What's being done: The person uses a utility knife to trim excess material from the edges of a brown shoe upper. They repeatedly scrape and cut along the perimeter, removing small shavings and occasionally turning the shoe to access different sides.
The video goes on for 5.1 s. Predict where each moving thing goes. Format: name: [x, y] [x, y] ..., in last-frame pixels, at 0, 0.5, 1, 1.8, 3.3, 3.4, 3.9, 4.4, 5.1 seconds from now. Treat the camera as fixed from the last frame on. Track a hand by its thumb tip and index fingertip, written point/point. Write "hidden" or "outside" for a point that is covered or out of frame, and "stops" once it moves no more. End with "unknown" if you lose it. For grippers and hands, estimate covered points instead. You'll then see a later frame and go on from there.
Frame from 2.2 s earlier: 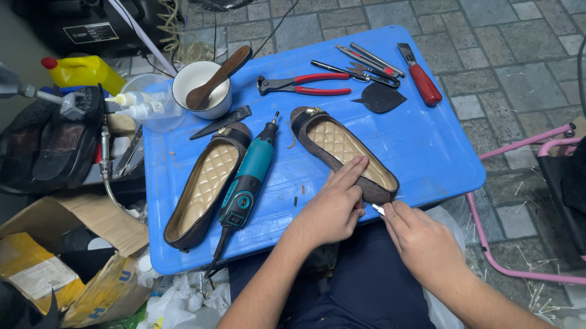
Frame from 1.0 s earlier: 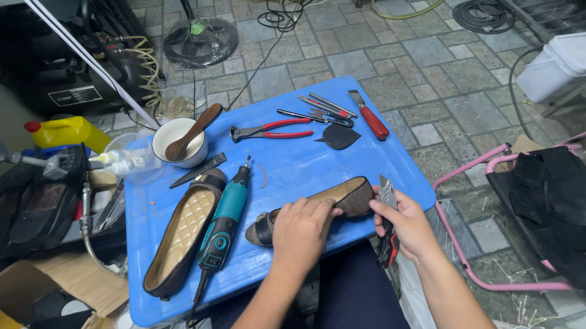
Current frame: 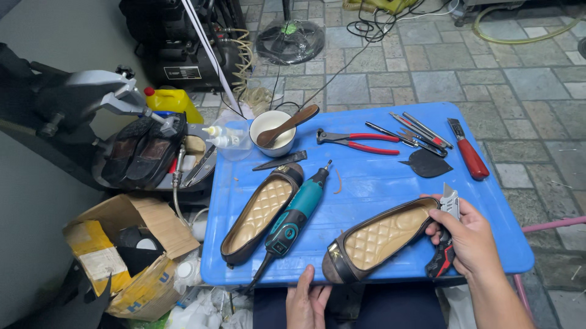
brown flat shoe with gold quilted insole: [382, 239] [382, 236] [402, 215] [373, 228] [376, 204] [374, 204] [358, 207] [371, 194] [353, 223]
red and black utility knife: [446, 233] [423, 202] [426, 163] [429, 215] [423, 255] [421, 254] [424, 249] [429, 228] [394, 228]
blue plastic lid work surface: [357, 192] [358, 197] [356, 175] stops
left hand: [309, 270]/[307, 260] [307, 267]/[305, 265] [333, 291]/[325, 271] [371, 208]/[382, 202] [386, 205]/[354, 169] [385, 205]/[363, 175] [353, 225]/[342, 215] [365, 220]/[358, 209] [349, 232]/[338, 202]
right hand: [433, 211]/[432, 198] [409, 188]/[405, 174] [414, 172]/[414, 161] [421, 221]/[416, 189] [394, 264]/[402, 243] [393, 264]/[403, 249] [414, 233]/[404, 221] [414, 210]/[414, 193] [381, 237]/[365, 214]

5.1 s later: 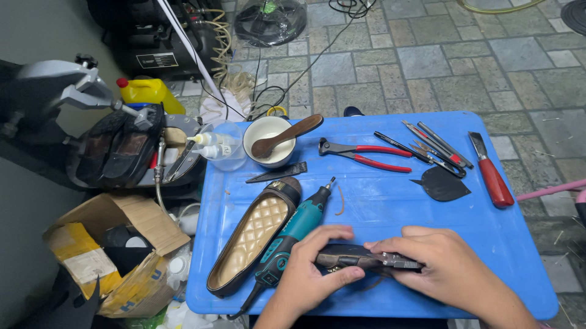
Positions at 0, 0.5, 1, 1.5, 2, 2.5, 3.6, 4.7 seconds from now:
brown flat shoe with gold quilted insole: [359, 259] [380, 234] [382, 232] [385, 229] [392, 229] [394, 228] [398, 232] [400, 224]
red and black utility knife: [405, 263] [404, 255] [405, 247] [403, 243] [401, 251] [399, 258] [406, 265] [409, 257]
left hand: [356, 274]/[341, 236] [361, 258]/[352, 224] [362, 260]/[355, 226] [371, 257]/[363, 222] [369, 258]/[360, 225] [367, 257]/[359, 228] [379, 266]/[362, 231] [383, 250]/[368, 226]
right hand: [390, 273]/[371, 246] [382, 264]/[390, 236] [390, 266]/[391, 241] [387, 261]/[382, 231] [384, 264]/[380, 237] [379, 266]/[385, 239] [390, 272]/[395, 244] [388, 261]/[398, 237]

